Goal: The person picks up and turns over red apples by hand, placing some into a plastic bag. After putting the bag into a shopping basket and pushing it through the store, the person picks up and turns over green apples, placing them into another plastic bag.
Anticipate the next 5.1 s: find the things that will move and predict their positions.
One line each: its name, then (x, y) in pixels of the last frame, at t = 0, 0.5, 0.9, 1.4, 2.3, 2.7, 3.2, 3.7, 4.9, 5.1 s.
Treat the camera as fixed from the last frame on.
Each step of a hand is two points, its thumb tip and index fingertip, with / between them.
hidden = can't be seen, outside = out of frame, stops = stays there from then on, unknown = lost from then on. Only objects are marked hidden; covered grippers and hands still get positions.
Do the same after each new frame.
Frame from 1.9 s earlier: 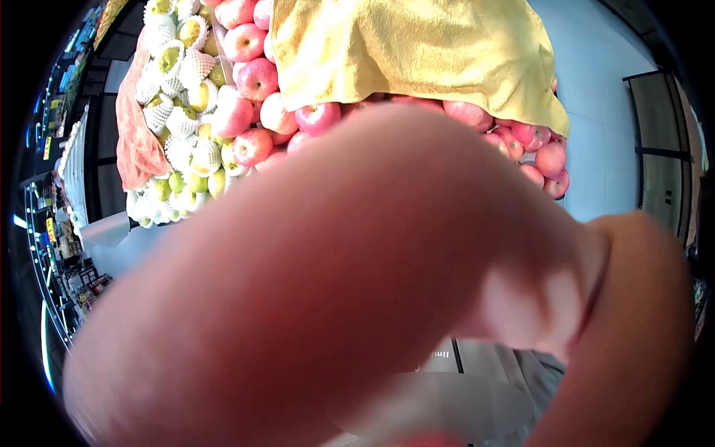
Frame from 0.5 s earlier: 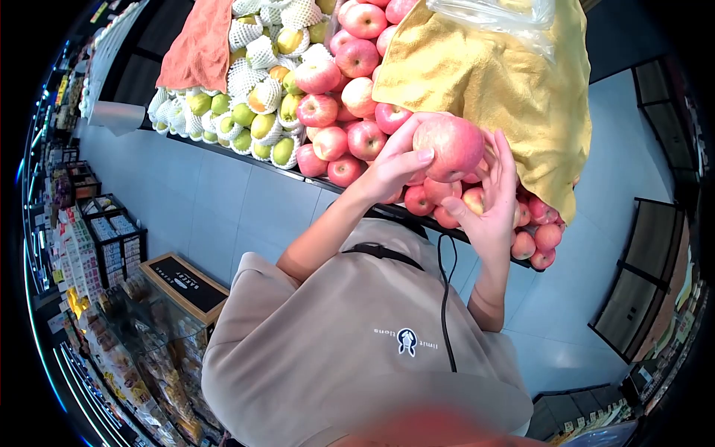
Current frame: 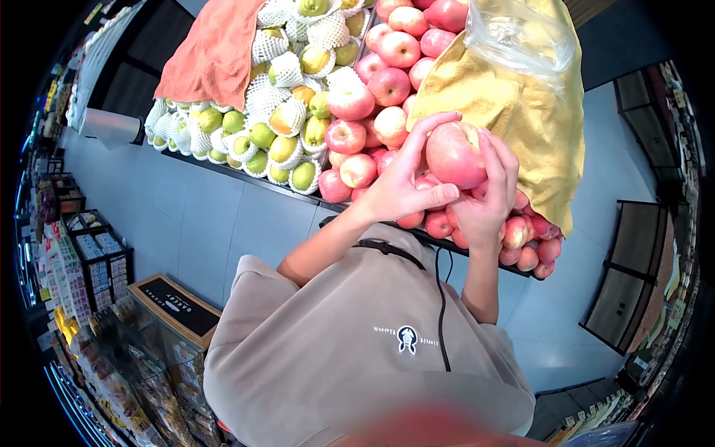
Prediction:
red apple: (457, 154) (427, 116) (407, 94) (439, 96) (439, 106) (484, 51) (521, 30) (525, 53) (496, 41) (496, 41)
red apple: (350, 99) (350, 99) (350, 99) (350, 99) (350, 99) (350, 99) (350, 99) (350, 99) (368, 128) (379, 135)
left hand: (461, 194)/(455, 118) (393, 90)/(464, 113) (390, 76)/(440, 76) (397, 74)/(437, 83) (428, 92)/(440, 110) (416, 98)/(432, 97) (408, 145)/(416, 136) (412, 158)/(420, 147) (326, 110)/(379, 104) (337, 117)/(387, 113)
right hand: (436, 174)/(483, 135) (403, 157)/(474, 102) (402, 141)/(454, 87) (422, 139)/(480, 101) (416, 148)/(470, 101) (477, 92)/(523, 59) (505, 34)/(535, 27) (516, 59)/(531, 52) (356, 165)/(400, 104) (353, 162)/(395, 101)

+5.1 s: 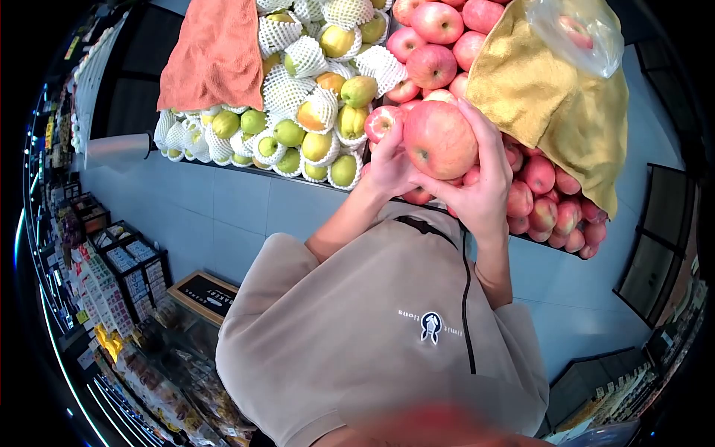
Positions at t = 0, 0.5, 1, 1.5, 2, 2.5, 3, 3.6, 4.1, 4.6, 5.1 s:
red apple: (440, 139) (453, 138) (350, 82) (374, 84) (395, 91) stops
red apple: (543, 213) (543, 213) (543, 213) (543, 213) (543, 213) (543, 213) (543, 214) (560, 223) (569, 224) (563, 215) (556, 217)
left hand: (386, 117)/(441, 105) (429, 145)/(451, 95) (328, 79)/(367, 64) (392, 98)/(353, 63) (412, 118)/(410, 81) (409, 112)/(403, 84) (466, 153)/(476, 148) (546, 230)/(552, 202) (568, 205)/(569, 202) (573, 228)/(568, 187) (573, 241)/(566, 192)
right hand: (413, 174)/(462, 103) (433, 166)/(471, 106) (440, 165)/(464, 123) (455, 156)/(465, 135) (486, 193)/(494, 185) (542, 227)/(559, 223) (526, 224)/(560, 209) (553, 240)/(571, 207) (558, 258)/(577, 195) (545, 233)/(574, 192) (546, 227)/(577, 204)

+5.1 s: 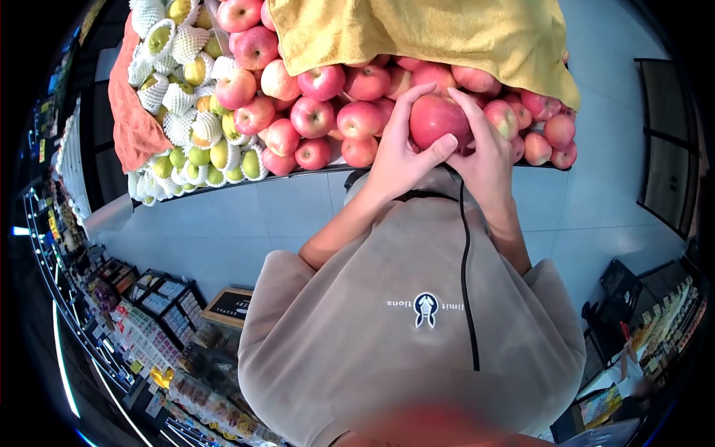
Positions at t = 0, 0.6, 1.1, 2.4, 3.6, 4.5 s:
red apple: (439, 123) (463, 136) (493, 130) (466, 101) hidden hidden
left hand: (462, 145)/(433, 86) (466, 137)/(458, 104) (480, 131)/(477, 97) (404, 78)/(448, 62) (428, 125)/(419, 107) (440, 136)/(391, 90)
right hand: (435, 141)/(456, 93) (475, 140)/(473, 111) (535, 137)/(499, 98) (469, 140)/(458, 65) outside (503, 157)/(506, 140)

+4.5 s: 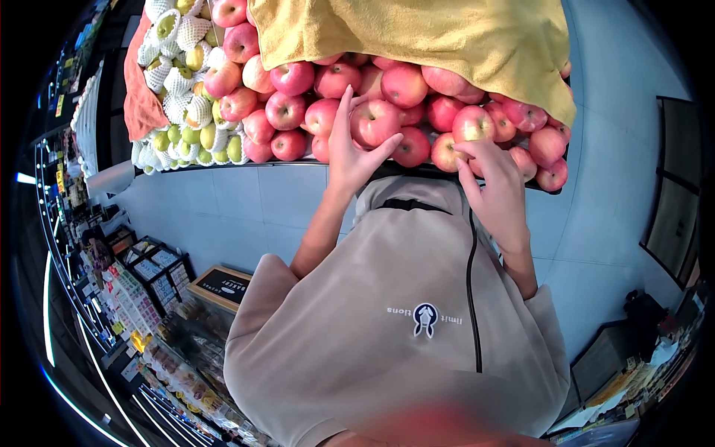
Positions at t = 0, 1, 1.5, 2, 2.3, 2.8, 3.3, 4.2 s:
red apple: (375, 123) (425, 153) (390, 144) (254, 227) (207, 193) (292, 138) (272, 117) (235, 103)
left hand: (398, 137)/(351, 88) (426, 163)/(425, 118) (357, 145)/(397, 116) (222, 202)/(292, 155) (182, 192)/(217, 139) (244, 147)/(308, 99) (228, 116)/(303, 85) (212, 98)/(263, 84)
right hand: (460, 164)/(462, 145) (417, 177)/(434, 125) (392, 176)/(396, 101) (270, 269)/(198, 219) (220, 254)/(158, 213) (291, 169)/(276, 98) (282, 154)/(276, 88) (233, 133)/(223, 81)

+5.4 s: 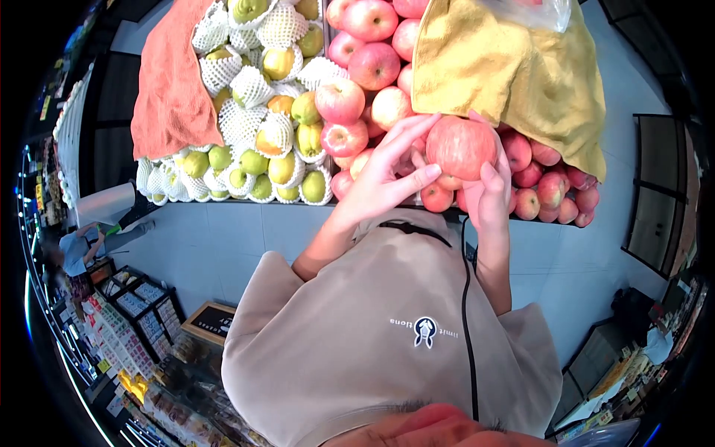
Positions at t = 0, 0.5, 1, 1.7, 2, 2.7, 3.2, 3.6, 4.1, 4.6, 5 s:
red apple: (461, 148) outside outside outside outside hidden hidden hidden hidden hidden hidden
red apple: (552, 189) (552, 189) (552, 189) (552, 189) (552, 189) (552, 189) (552, 190) (561, 204) (579, 201) (573, 192) (573, 196)
left hand: (438, 170)/(440, 121) (421, 170)/(430, 150) (402, 167)/(407, 152) unknown
right hand: (482, 162)/(474, 114) outside outside unknown

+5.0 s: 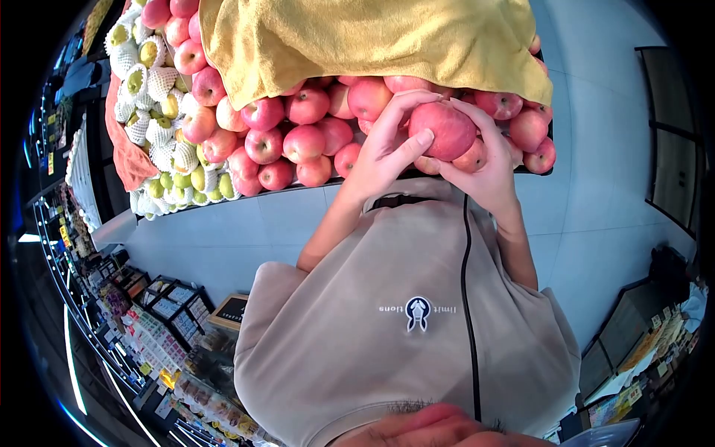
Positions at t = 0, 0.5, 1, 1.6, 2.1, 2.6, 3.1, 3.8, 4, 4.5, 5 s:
red apple: (528, 129) (528, 129) (528, 129) (528, 129) (528, 129) (528, 130) (539, 142) (464, 162) (443, 158) (410, 154) (350, 156)
left hand: (436, 142)/(436, 98) (441, 143)/(441, 99) (450, 161)/(437, 100) (449, 159)/(441, 107) (453, 156)/(461, 124) (453, 170)/(463, 136) (445, 164)/(449, 129) (458, 183)/(470, 133) (456, 204)/(438, 121) (365, 165)/(422, 140) (298, 157)/(359, 130)
right hand: (432, 159)/(452, 103) (435, 164)/(449, 98) (435, 168)/(449, 99) (437, 157)/(444, 113) (465, 155)/(466, 130) (509, 139)/(548, 115) (528, 151)/(559, 125) (461, 194)/(482, 124) (460, 208)/(478, 115) (416, 204)/(402, 116) (355, 200)/(332, 129)

